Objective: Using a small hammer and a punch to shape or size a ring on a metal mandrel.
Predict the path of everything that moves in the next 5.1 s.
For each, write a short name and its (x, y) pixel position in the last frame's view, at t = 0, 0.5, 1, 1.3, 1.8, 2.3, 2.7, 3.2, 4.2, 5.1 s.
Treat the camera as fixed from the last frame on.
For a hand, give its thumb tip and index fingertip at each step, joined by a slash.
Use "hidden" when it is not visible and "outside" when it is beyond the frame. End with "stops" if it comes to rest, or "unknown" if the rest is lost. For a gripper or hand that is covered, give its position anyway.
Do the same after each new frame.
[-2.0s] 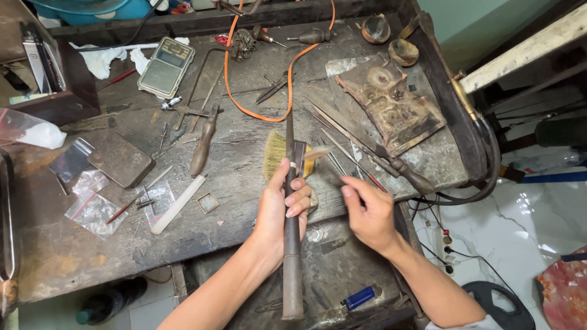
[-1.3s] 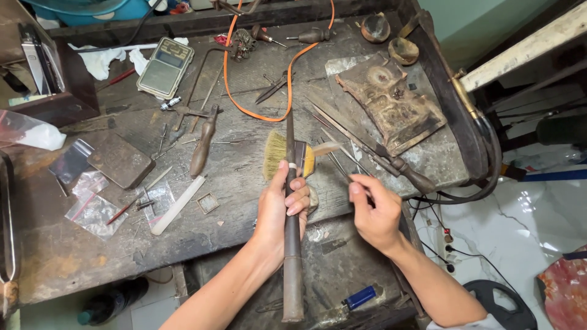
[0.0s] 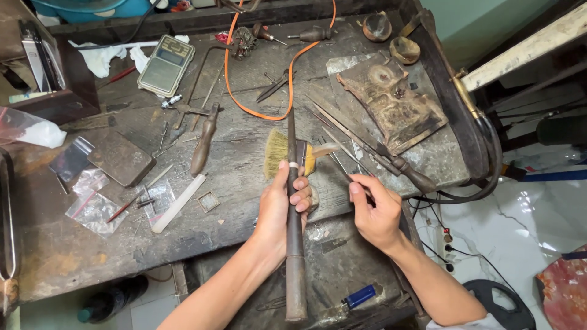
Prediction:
small hammer: (342, 168) (342, 168) (340, 168) (337, 169) (329, 175) (328, 175) (340, 168) (340, 169) (337, 170) (330, 175)

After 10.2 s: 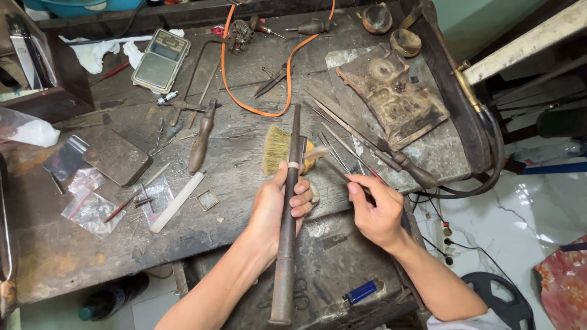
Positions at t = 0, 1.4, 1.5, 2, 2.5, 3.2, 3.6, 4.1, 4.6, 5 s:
tapered metal ring mandrel: (289, 218) (283, 214) (282, 213) (291, 209) (299, 203) (295, 212) (295, 213) (293, 215) stops
small hammer: (337, 170) (336, 174) (339, 174) (327, 225) (333, 197) (328, 181) (342, 175) (334, 179) (329, 180) (349, 177)
left hand: (282, 162)/(307, 167) (284, 155)/(308, 168) (286, 156)/(309, 168) (280, 157)/(305, 173) (288, 160)/(304, 172) (284, 157)/(301, 178) (285, 162)/(307, 172) (285, 167)/(297, 195) (287, 162)/(299, 185) (285, 159)/(302, 173)
right hand: (352, 182)/(344, 179) (349, 186)/(344, 183) (350, 186)/(344, 183) (316, 290)/(329, 254) (342, 215)/(336, 210) (338, 193)/(332, 185) (351, 188)/(345, 182) (344, 192)/(338, 186) (343, 192)/(336, 188) (354, 189)/(348, 182)

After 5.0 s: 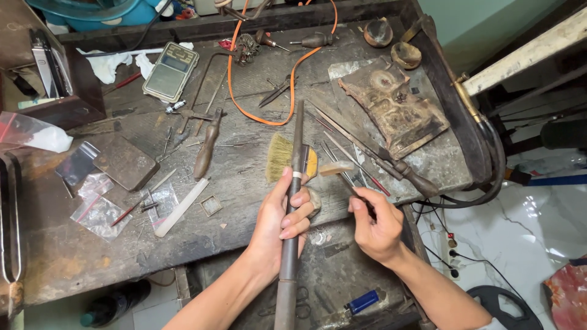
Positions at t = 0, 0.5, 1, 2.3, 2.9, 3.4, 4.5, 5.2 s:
small hammer: (349, 185) (342, 187) (337, 189) (337, 187) (340, 189) (340, 189) (339, 188) (335, 190)

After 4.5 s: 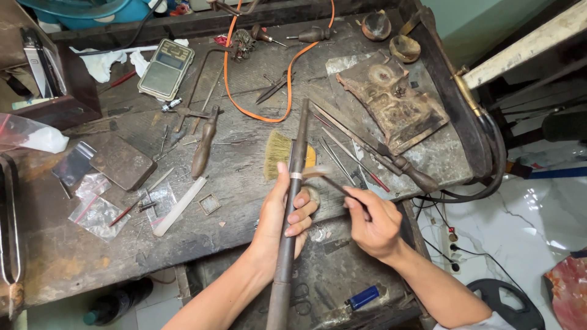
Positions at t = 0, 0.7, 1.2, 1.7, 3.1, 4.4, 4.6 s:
tapered metal ring mandrel: (289, 218) (289, 218) (290, 207) (297, 181) (301, 198) (290, 221) (291, 221)
small hammer: (338, 186) (334, 188) (347, 223) (353, 208) (350, 219) (340, 187) (334, 189)
left hand: (284, 161)/(307, 184) (288, 162)/(304, 183) (273, 163)/(292, 174) (290, 170)/(285, 174) (294, 169)/(309, 173) (287, 167)/(304, 179) (287, 171)/(301, 193)
right hand: (349, 197)/(344, 192) (344, 200)/(340, 195) (326, 245)/(341, 246) (326, 234)/(349, 234) (321, 257)/(340, 251) (351, 202)/(342, 196) (345, 200)/(336, 198)

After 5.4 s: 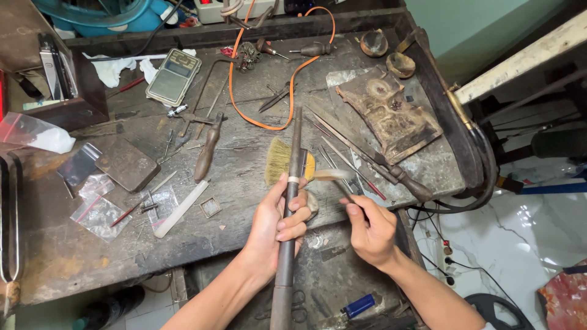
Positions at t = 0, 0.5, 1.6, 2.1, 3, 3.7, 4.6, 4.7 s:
small hammer: (346, 192) (347, 191) (326, 194) (327, 194) (325, 196) (325, 244) (351, 194) (332, 197)
left hand: (286, 174)/(304, 183) (285, 174)/(303, 182) (285, 176)/(310, 179) (288, 177)/(306, 179) (287, 178)/(304, 184) (284, 177)/(296, 216) (289, 177)/(293, 192) (289, 177)/(287, 195)
right hand: (351, 206)/(345, 197) (354, 205)/(346, 199) (338, 208)/(332, 204) (339, 208)/(333, 205) (337, 209)/(333, 207) (309, 320)/(333, 279) (350, 213)/(345, 204) (348, 211)/(342, 206)

